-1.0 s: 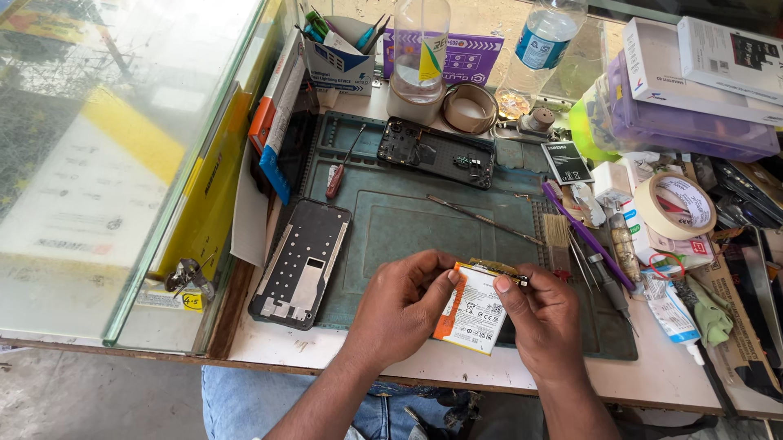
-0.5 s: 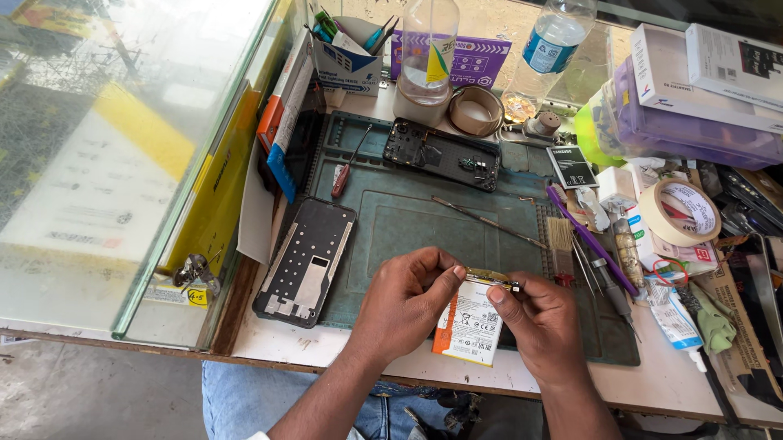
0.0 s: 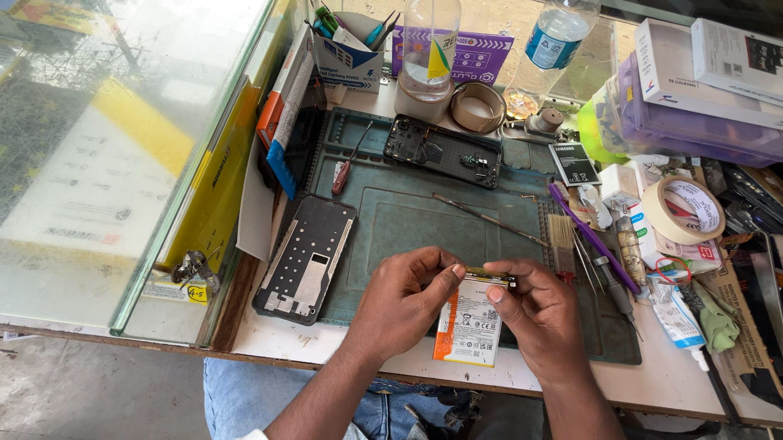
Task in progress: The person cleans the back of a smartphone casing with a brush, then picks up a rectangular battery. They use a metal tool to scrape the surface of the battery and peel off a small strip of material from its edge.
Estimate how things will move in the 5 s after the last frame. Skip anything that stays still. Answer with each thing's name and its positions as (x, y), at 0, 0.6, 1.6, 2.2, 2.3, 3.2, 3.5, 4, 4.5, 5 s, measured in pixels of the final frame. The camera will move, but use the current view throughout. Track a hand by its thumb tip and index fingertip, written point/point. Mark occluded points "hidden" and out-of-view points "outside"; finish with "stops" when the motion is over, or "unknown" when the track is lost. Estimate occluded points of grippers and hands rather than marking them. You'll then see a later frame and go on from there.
white and orange phone battery: (470, 319) (472, 321) (484, 302) (485, 310) stops
left hand: (462, 270)/(462, 281) (471, 290)/(468, 282) (483, 290)/(486, 259) (470, 296)/(469, 290) (468, 296)/(468, 290) (455, 298)/(461, 281) (456, 302)/(455, 286) (460, 295)/(457, 285) stops
right hand: (494, 293)/(489, 270) (491, 294)/(489, 275) (495, 302)/(494, 279) (486, 313)/(490, 265) (482, 313)/(487, 265) (474, 313)/(474, 276) (471, 314)/(473, 278) (471, 316)/(471, 280) (473, 313)/(472, 275) (478, 309)/(477, 276)

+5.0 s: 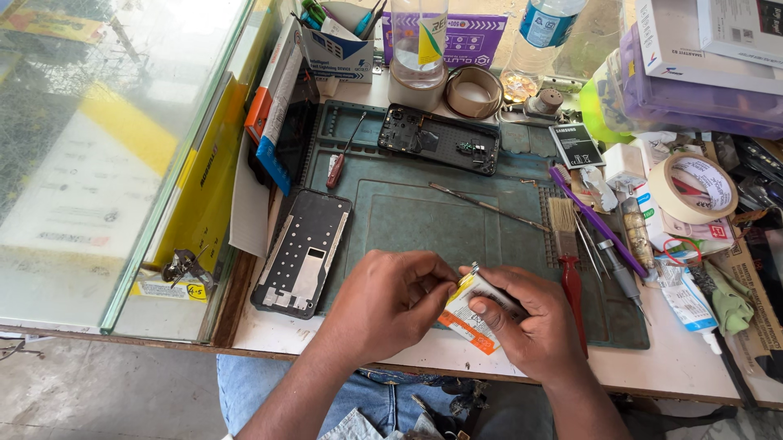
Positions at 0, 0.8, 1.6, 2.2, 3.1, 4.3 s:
white and orange phone battery: (476, 312) (490, 316) (473, 324) (471, 331) (464, 265) (445, 276)
left hand: (450, 290)/(451, 285) (467, 302)/(468, 294) (461, 309)/(465, 296) (455, 302)/(463, 289) (478, 266)/(480, 253) (484, 259)/(466, 250)
right hand: (473, 305)/(470, 271) (494, 290)/(490, 292) (506, 289)/(499, 280) (500, 291)/(497, 284) (489, 280)/(491, 266) (647, 228)/(655, 222)

